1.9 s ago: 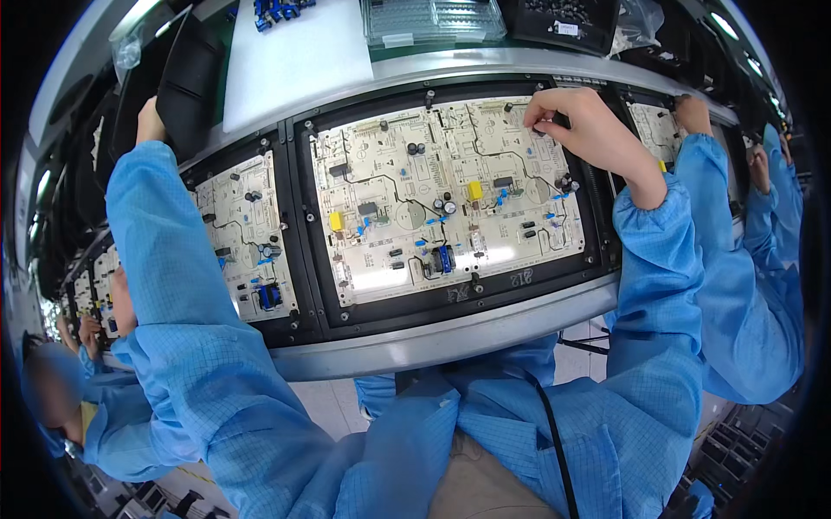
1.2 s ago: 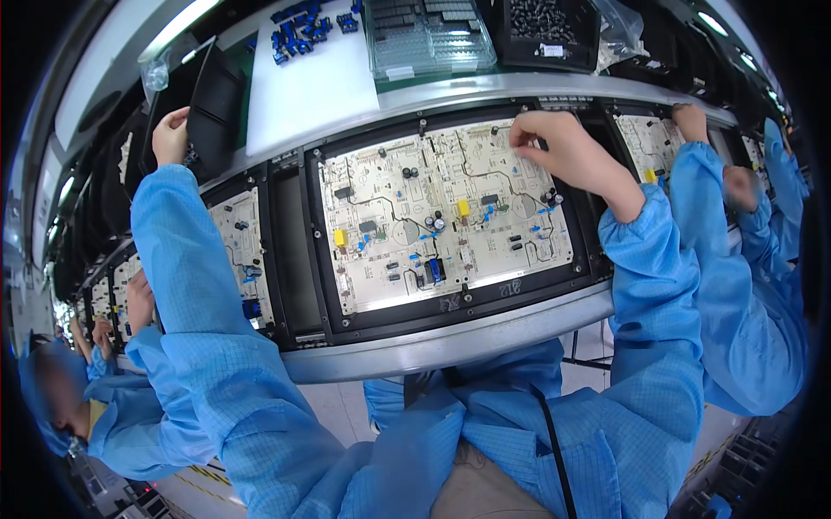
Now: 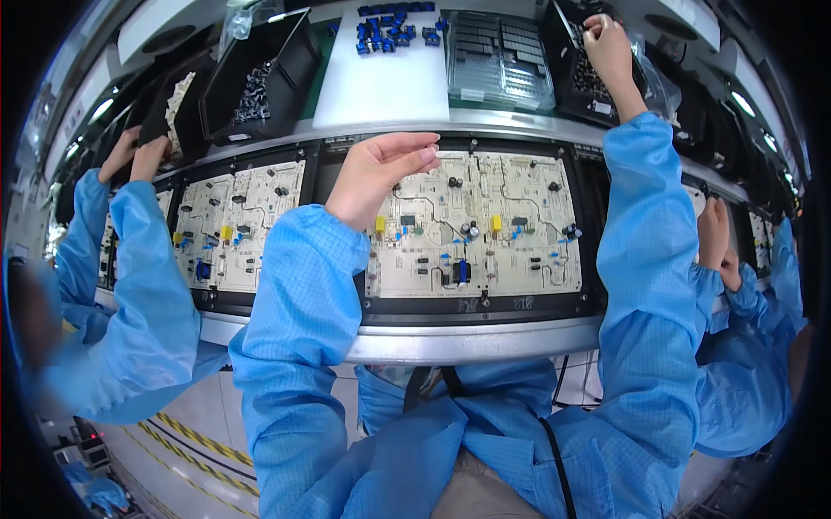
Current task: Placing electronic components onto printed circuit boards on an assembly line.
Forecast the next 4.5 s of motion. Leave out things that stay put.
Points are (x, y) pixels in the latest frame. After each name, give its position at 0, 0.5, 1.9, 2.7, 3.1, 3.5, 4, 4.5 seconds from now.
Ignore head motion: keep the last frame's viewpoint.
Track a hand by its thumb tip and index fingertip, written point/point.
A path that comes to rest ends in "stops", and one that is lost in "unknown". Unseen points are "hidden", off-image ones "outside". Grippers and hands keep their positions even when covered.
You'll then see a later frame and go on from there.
small dark capacitor with silver top: (436, 147) (430, 148) (428, 128) (447, 153) (476, 168) (544, 272) (531, 259) (534, 261)
black rectangular component: hidden (499, 50) (499, 180) stops
blue and black transformer: (441, 26) (441, 26) hidden (449, 38) (522, 82) (577, 135) (587, 141) (592, 144)
left hand: (428, 153)/(433, 139) (425, 155)/(430, 140) (434, 141)/(433, 120) (452, 163)/(451, 139) (476, 181)/(476, 164) (540, 284)/(544, 267) (536, 275)/(538, 264) (540, 274)/(538, 263)
right hand: (587, 29)/(587, 20) (495, 58)/(502, 44) (507, 180)/(509, 175) (447, 42)/(452, 26) (521, 65)/(509, 72) (584, 123)/(568, 125) (601, 123)/(580, 123) (608, 124)/(587, 125)

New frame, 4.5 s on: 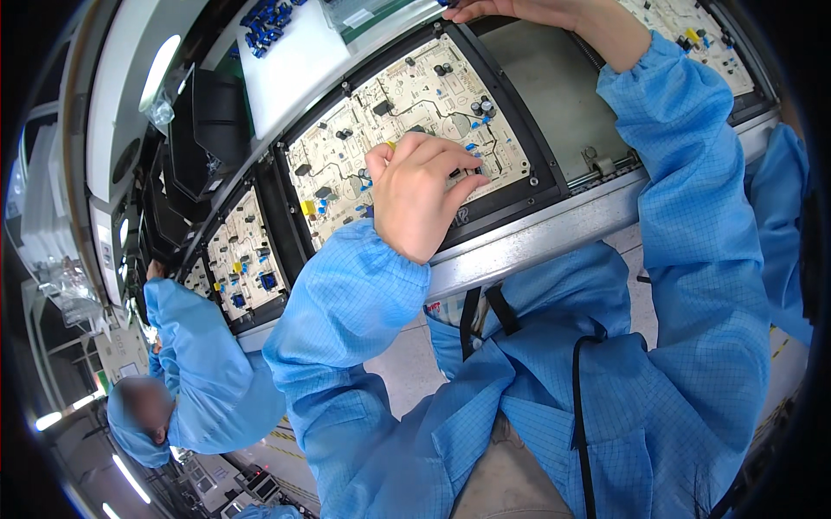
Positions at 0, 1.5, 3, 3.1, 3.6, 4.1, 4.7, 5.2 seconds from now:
blue and black transformer: (448, 3) (456, 77) (514, 94) (509, 124) (504, 141) (501, 147) (498, 134) (501, 151)
left hand: (480, 182)/(470, 170) (200, 122)/(201, 118) (255, 98)/(252, 99) (239, 125)/(235, 125) (239, 133)/(236, 127) (238, 133)/(234, 127) (221, 123)/(212, 114) (226, 114)/(230, 103)
right hand: outside (466, 98)/(439, 71) (531, 108)/(498, 87) (532, 137)/(486, 119) (524, 151)/(489, 122) (518, 156)/(485, 125) (515, 139)/(490, 114) (522, 157)/(489, 132)

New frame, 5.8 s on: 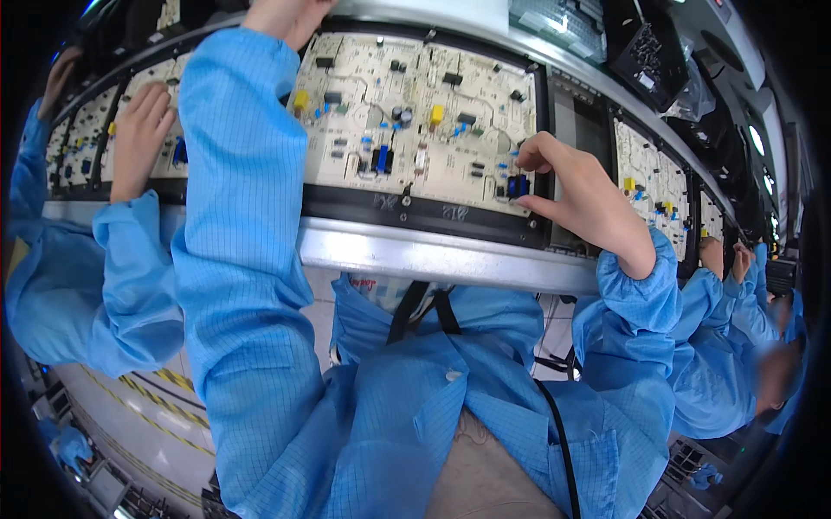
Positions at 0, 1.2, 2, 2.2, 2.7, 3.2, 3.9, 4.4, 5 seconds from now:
small dark capacitor with silver top: hidden outside outside outside outside outside outside outside (615, 195)
black rectangular component: hidden hidden hidden hidden hidden hidden hidden (601, 0) (640, 150)
left hand: outside outside outside (124, 13)/outside outside outside outside (404, 5)/outside (606, 200)/(611, 191)
right hand: (531, 194)/(530, 158) (537, 6)/outside outside outside outside outside (559, 6)/outside (592, 7)/outside (612, 148)/(612, 140)

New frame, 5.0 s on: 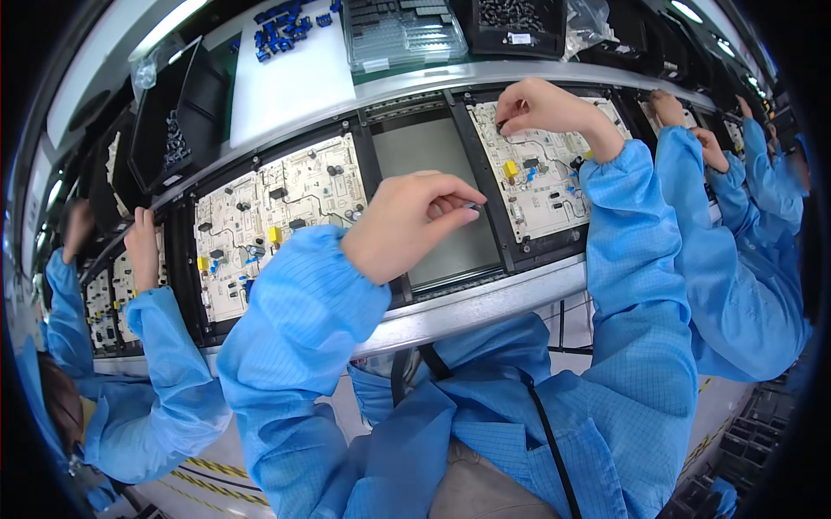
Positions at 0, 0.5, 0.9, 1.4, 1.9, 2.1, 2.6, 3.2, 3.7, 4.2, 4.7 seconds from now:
small dark capacitor with silver top: (474, 206) (520, 227) (515, 227) (497, 234) (531, 217) (547, 212) (542, 213) (523, 214) stops
black rectangular component: (501, 127) (504, 124) (505, 130) (474, 130) stops
black cylindrical capacitor: hidden hidden hidden hidden hidden hidden hidden hidden (528, 24) (524, 103) (519, 121)
left hand: (471, 216)/(478, 200) (520, 238)/(515, 221) (516, 243)/(516, 224) (498, 250)/(494, 229) (533, 231)/(532, 210) (547, 223)/(543, 207) (543, 225)/(537, 210) (377, 69)/(358, 63) (296, 46)/(276, 46) (292, 49)/(271, 45) (295, 36)/(275, 41)
right hand: (507, 130)/(505, 122) (501, 130)/(499, 118) (507, 133)/(501, 117) (506, 17)/(501, 12) (501, 20)/(493, 16) (511, 18)/(505, 18) (505, 14)/(500, 15) (516, 27)/(515, 25) (532, 19)/(528, 16) (527, 103)/(520, 99) (518, 119)/(509, 116)

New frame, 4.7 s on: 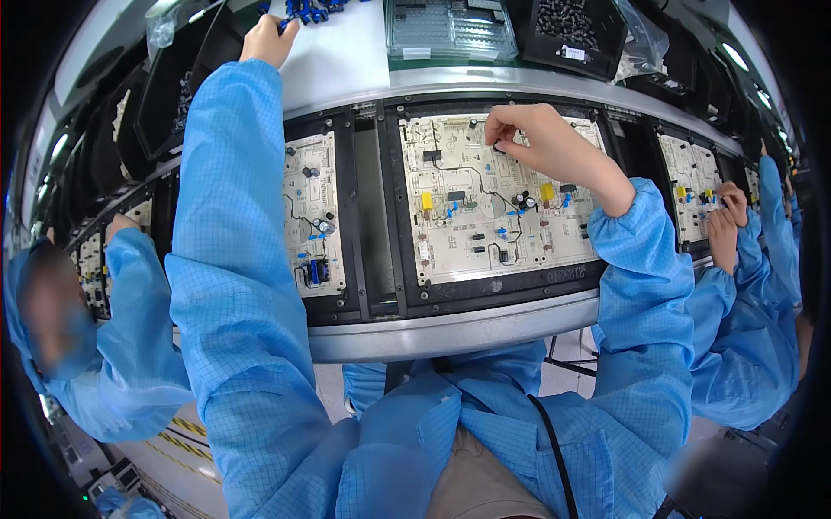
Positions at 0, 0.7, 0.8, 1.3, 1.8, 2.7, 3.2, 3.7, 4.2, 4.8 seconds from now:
blue and black transformer: (283, 25) (473, 167) (500, 197) (503, 214) (517, 210) (507, 187) (508, 202) (515, 212) (520, 220) (513, 233)
left hand: (294, 23)/(276, 25) (481, 193)/(479, 149) (501, 218)/(504, 176) (493, 229)/(499, 190) (500, 229)/(520, 191) (502, 205)/(507, 165) (510, 220)/(515, 178) (511, 227)/(520, 201) (511, 236)/(510, 202) (501, 241)/(504, 219)
right hand: (500, 143)/(491, 138) (566, 4)/outside (560, 21)/(560, 12) (571, 20)/(573, 19) (600, 31)/(595, 24) (590, 136)/(587, 124) (590, 145)/(587, 130) outside/(517, 1) outside (623, 96)/(626, 107)

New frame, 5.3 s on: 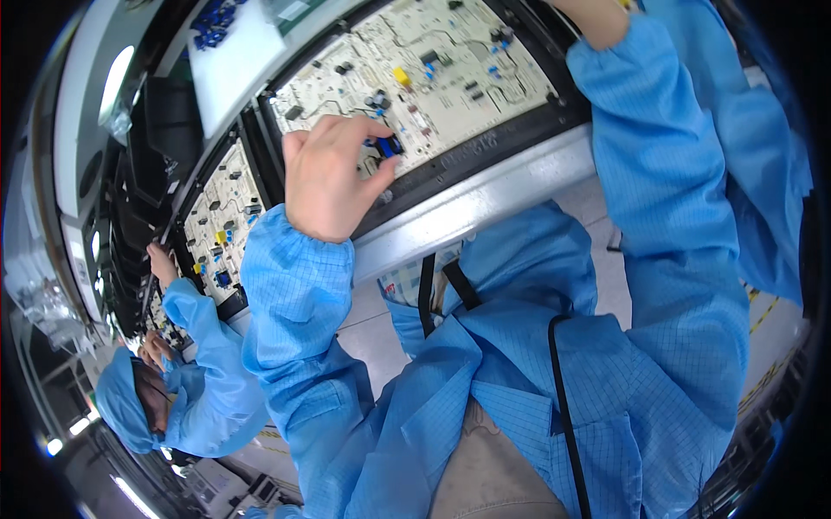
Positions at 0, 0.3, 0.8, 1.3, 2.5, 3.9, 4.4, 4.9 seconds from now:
black rectangular component: hidden outside (437, 26) (404, 32) (395, 40) stops
small dark capacitor with silver top: hidden hidden hidden hidden hidden (171, 118) (159, 117) (408, 97)
left hand: (388, 162)/(382, 134) (248, 93)/(238, 72) (220, 73)/(205, 62) (254, 59)/(234, 51) (166, 131)/(174, 127) (168, 127)/(165, 118) (159, 129)/(155, 122) (396, 111)/(405, 93)
right hand: outside (437, 2)/outside (447, 25)/(436, 15) (405, 27)/(400, 25) (402, 40)/(395, 28) outside outside outside

